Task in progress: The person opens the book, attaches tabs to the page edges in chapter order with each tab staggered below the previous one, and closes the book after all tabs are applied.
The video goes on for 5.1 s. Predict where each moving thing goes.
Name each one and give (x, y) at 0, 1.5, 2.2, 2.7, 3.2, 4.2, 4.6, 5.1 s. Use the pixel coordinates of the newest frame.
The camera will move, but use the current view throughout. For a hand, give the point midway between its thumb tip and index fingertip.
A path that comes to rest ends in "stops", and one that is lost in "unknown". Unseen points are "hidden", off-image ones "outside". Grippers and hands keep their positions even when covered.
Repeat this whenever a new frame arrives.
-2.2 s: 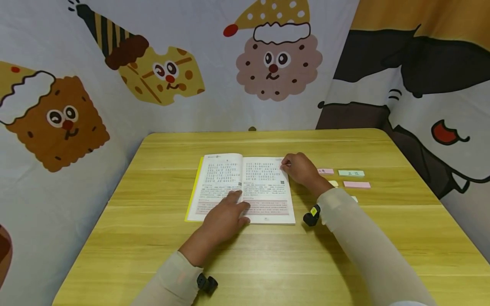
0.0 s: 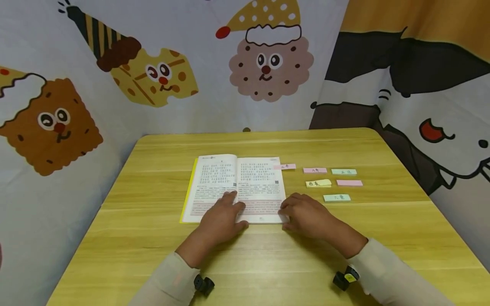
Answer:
pink sticky tab: (285, 167) hidden (211, 138) (197, 158) (194, 164) stops
left hand: (246, 217) (241, 197) (223, 188) (227, 188) (237, 207) (244, 215) stops
right hand: (284, 223) (281, 207) (281, 217) (281, 218) (282, 219) (279, 207) (272, 204) (275, 202)

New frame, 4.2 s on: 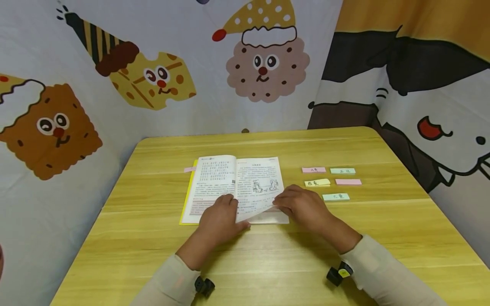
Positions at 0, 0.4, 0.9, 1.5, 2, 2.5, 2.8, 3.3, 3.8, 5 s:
left hand: (243, 216) (242, 214) (242, 213) (237, 198) (226, 188) (221, 188) (221, 188) (226, 190) (233, 207) (239, 211)
right hand: (277, 208) (271, 205) (274, 202) (273, 210) (275, 216) (276, 217) (275, 218) (275, 218) (282, 213) (329, 170)

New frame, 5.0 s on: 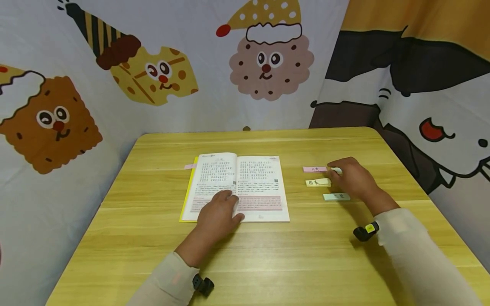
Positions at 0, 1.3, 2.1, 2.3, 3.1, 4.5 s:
green sticky tab: (337, 170) (338, 170) (337, 170) (337, 170) (320, 164) (289, 167)
right hand: (331, 170) (339, 169) (340, 170) (340, 170) (321, 163) (289, 166)

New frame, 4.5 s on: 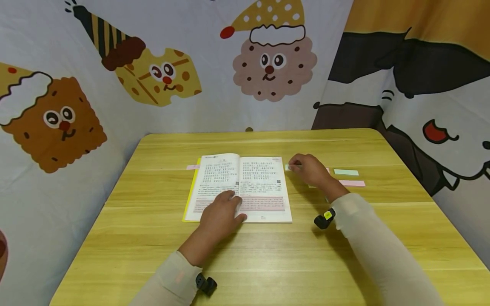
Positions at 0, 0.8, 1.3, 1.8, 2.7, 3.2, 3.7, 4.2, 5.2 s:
right hand: (291, 167) (283, 169) (283, 170) (283, 170) (282, 170) (281, 175) (283, 198) (286, 221) (281, 203)

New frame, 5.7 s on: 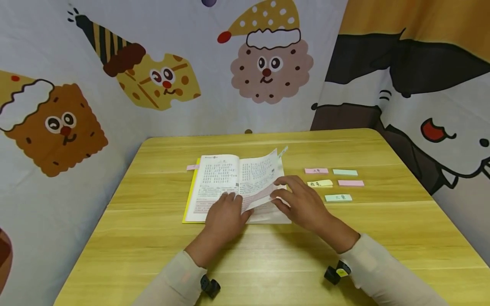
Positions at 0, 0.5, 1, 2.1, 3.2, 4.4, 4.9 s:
green sticky tab: (283, 152) (227, 137) (193, 165) (188, 176) stops
yellow sticky tab: (320, 184) (320, 184) (320, 184) (320, 184) (320, 184) (312, 183) (310, 183)
left hand: (247, 211) (234, 189) (238, 198) (247, 213) (249, 214) unknown
right hand: (275, 201) (275, 204) (276, 213) (277, 216) (297, 195) (316, 184) (313, 183)

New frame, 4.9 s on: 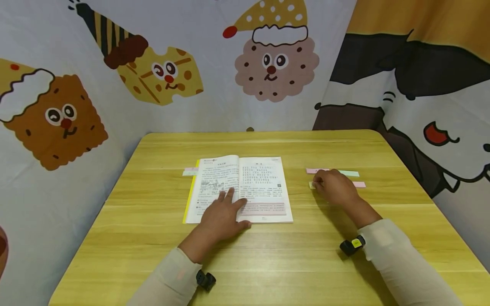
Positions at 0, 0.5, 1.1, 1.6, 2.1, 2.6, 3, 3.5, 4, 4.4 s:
yellow sticky tab: (315, 184) (303, 177) (290, 176) (287, 175) (286, 175) (286, 175) (285, 176) (288, 176) stops
right hand: (316, 183) (304, 176) (289, 175) (285, 175) (284, 175) (283, 175) (283, 176) (282, 183) (290, 203) (296, 209)

